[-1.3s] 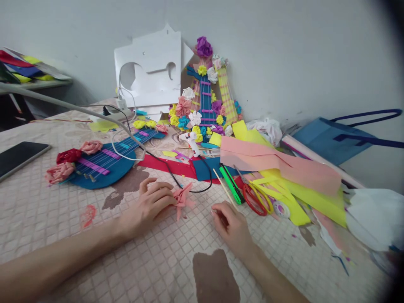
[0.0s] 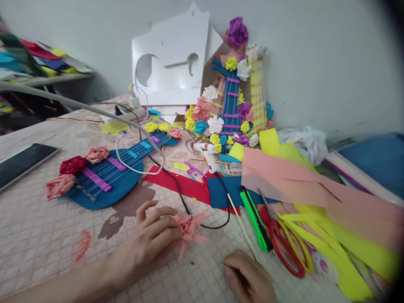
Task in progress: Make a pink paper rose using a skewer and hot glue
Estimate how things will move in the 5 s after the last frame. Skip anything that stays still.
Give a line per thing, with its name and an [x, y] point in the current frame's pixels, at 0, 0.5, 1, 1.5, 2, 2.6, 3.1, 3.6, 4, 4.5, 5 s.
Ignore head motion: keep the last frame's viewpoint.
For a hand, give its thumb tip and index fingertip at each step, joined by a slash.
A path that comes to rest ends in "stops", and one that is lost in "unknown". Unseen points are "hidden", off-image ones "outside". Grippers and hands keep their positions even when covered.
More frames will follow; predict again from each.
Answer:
pink paper rose: [190, 228] [196, 249] [179, 282] [168, 281] [166, 282] [165, 287] [166, 282] [165, 282] [165, 282] [166, 279] [167, 275]
white hot glue gun: [207, 153] [207, 153] [207, 153] [207, 153] [209, 158] [228, 215] outside outside outside outside outside
left hand: [181, 236]/[186, 242] [185, 259]/[189, 264] [165, 290]/[169, 297] [152, 299]/[155, 301] [153, 295]/[154, 299] [149, 301]/[158, 300] outside/[159, 301] outside/[160, 302] outside [150, 297]/[160, 299] [152, 292]/[161, 297]
right hand: [230, 271]/[225, 274] [234, 260]/[230, 255] [240, 233]/[242, 217] [217, 196]/[219, 196] [211, 158]/[218, 166] [236, 220]/[241, 229] outside outside outside outside outside

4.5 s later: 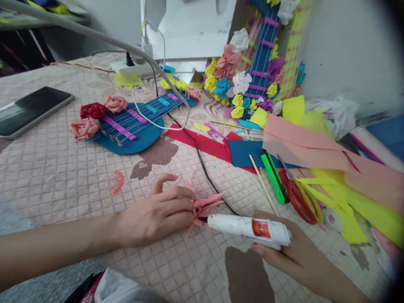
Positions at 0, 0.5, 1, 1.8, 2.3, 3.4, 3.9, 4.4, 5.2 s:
wooden skewer: [263, 185] [263, 185] [263, 185] [263, 185] [263, 185] [263, 185] [263, 185] [263, 185] [273, 174]
white hot glue gun: [250, 229] [248, 226] [249, 227] [268, 184] [226, 115] [228, 117] stops
left hand: [191, 217]/[197, 223] [191, 216]/[196, 221] [194, 218]/[198, 221] [193, 212]/[197, 216] [194, 212]/[196, 218] [194, 211]/[197, 214] [193, 210]/[205, 199] [194, 209]/[204, 194] [193, 210]/[202, 194]
right hand: [252, 242]/[265, 249] [249, 240]/[261, 246] [251, 241]/[262, 246] [261, 199]/[254, 195] [224, 125]/[224, 125] [204, 214]/[209, 188] [203, 212]/[206, 185] [241, 196]/[234, 186] [273, 184]/[272, 181]

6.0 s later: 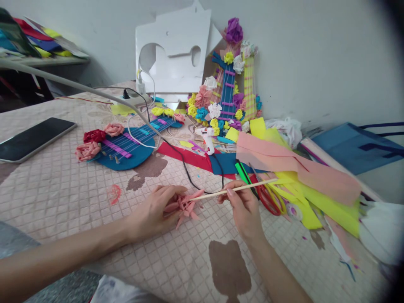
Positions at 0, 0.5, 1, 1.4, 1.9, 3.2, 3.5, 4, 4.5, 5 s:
pink paper rose: [186, 206] [187, 206] [187, 205] [187, 197] [213, 212] [207, 212] [207, 214] [208, 212] [206, 210] [200, 206]
wooden skewer: [234, 189] [227, 191] [249, 186] [297, 180] [241, 189] [247, 190] stops
left hand: [182, 211]/[186, 196] [182, 212]/[186, 197] [180, 210]/[185, 193] [178, 197]/[181, 180] [206, 212]/[211, 193] [201, 213]/[205, 193] [202, 213]/[211, 194] [205, 220]/[214, 198] [196, 208]/[207, 193] [189, 187]/[199, 184]
right hand: [227, 190]/[226, 190] [225, 189]/[224, 192] [257, 178]/[253, 183] [282, 178]/[277, 171] [245, 189]/[236, 178] [230, 208]/[230, 194] [230, 204]/[229, 192] [220, 212]/[216, 198] [221, 212]/[215, 198] [215, 215]/[210, 202]

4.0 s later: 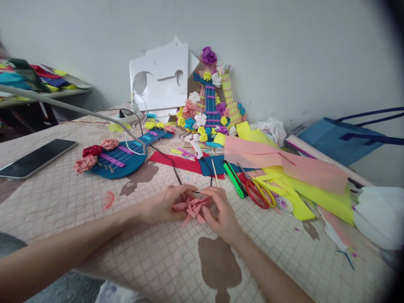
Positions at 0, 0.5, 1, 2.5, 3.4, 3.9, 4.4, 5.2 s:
pink paper rose: [194, 208] [193, 207] [188, 205] [183, 202] [188, 199] stops
wooden skewer: [216, 175] [216, 175] [216, 175] [216, 175] [220, 176] [222, 171] [198, 198] [189, 205]
left hand: [191, 216]/[199, 195] [184, 206]/[192, 191] [177, 188]/[186, 184] [174, 196]/[174, 199] [170, 191]/[181, 189] [174, 184]/[177, 185] [183, 207]/[180, 204] [181, 211]/[184, 202]
right hand: [206, 208]/[201, 195] [209, 209]/[201, 195] [204, 213]/[197, 200] [200, 195]/[196, 195] [223, 185]/[221, 181] [227, 184]/[224, 176] [201, 213]/[200, 209] [205, 211]/[195, 207]

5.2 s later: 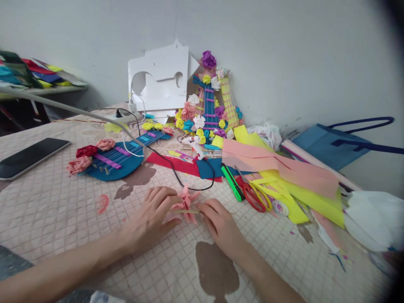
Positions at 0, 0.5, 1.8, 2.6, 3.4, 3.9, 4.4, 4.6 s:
wooden skewer: [189, 211] [188, 219] [186, 221] [188, 216] stops
left hand: [179, 215]/[182, 205] [184, 220]/[189, 219] [181, 220]/[188, 221] [181, 217]/[186, 218] [181, 219]/[186, 218] [180, 219]/[187, 218] [180, 218]/[183, 220] [180, 219]/[184, 220]
right hand: [203, 215]/[193, 210] [196, 220]/[191, 220] [195, 222]/[187, 217] [191, 220]/[184, 217] stops

